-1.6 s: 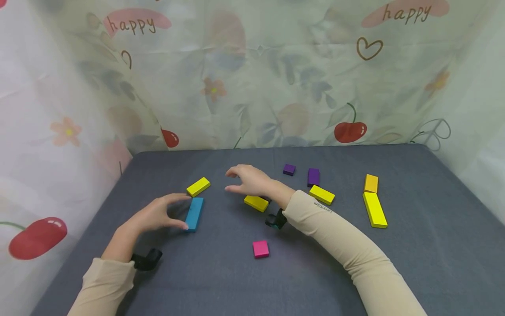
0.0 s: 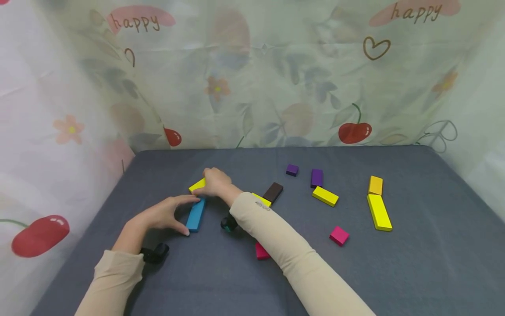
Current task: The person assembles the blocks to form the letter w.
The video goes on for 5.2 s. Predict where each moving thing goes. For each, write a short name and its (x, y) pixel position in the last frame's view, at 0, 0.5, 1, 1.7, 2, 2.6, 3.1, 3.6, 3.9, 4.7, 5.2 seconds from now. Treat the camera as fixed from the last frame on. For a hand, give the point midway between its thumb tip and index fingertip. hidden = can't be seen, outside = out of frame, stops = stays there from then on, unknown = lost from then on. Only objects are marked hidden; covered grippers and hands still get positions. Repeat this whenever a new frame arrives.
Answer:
yellow rectangular block: (199, 185) (198, 185) (204, 183) (220, 178) (223, 180) (229, 185) (231, 188) stops
long blue block: (196, 215) (197, 216) (198, 214) (218, 212) (228, 213) (238, 215) stops
left hand: (197, 213) (198, 214) (201, 213) (220, 211) (230, 212) (240, 214) (239, 215) (237, 216) (237, 217) (237, 216) (237, 211)
right hand: (201, 183) (201, 185) (209, 184) (221, 176) (223, 178) (229, 184) (230, 187) (233, 182) (233, 184) (232, 186) (235, 180)

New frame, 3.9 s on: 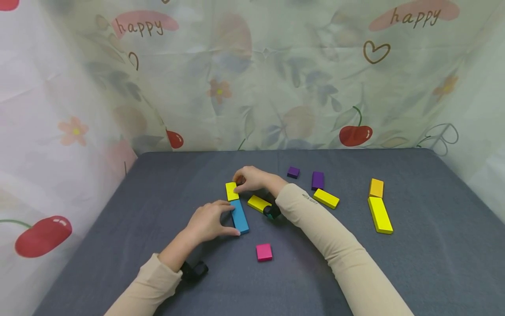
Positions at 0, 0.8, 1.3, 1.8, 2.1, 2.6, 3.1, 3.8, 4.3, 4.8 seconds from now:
pink square block: (264, 253) (264, 253) (264, 253) (264, 253) (264, 253) (264, 253) (264, 252) (263, 246) (260, 238) (258, 236)
right hand: (235, 186) (234, 187) (236, 182) (249, 197) (261, 218) (266, 244) (267, 249) (266, 243) (262, 237) (260, 235)

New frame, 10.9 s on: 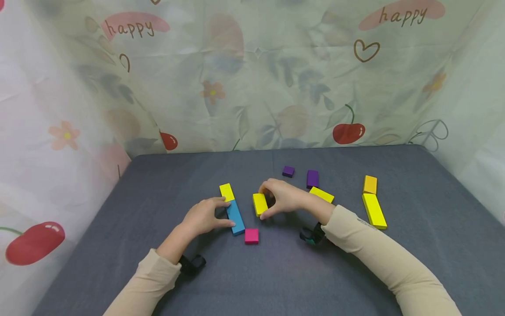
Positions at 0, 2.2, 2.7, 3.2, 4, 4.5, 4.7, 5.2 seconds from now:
yellow rectangular block: (260, 205) (267, 219) stops
right hand: (260, 203) (269, 218) (271, 218) (271, 219) (273, 201) (271, 192) stops

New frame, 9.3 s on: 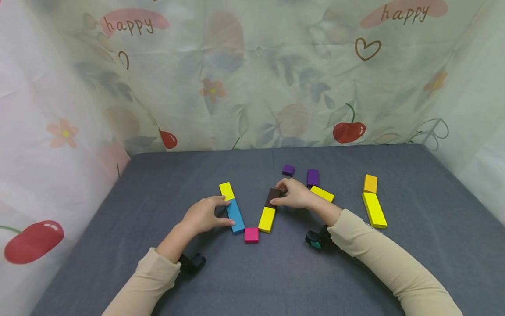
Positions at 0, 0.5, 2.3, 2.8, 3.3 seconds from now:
right hand: (274, 194) (274, 195) (290, 175) (292, 168) (292, 169)

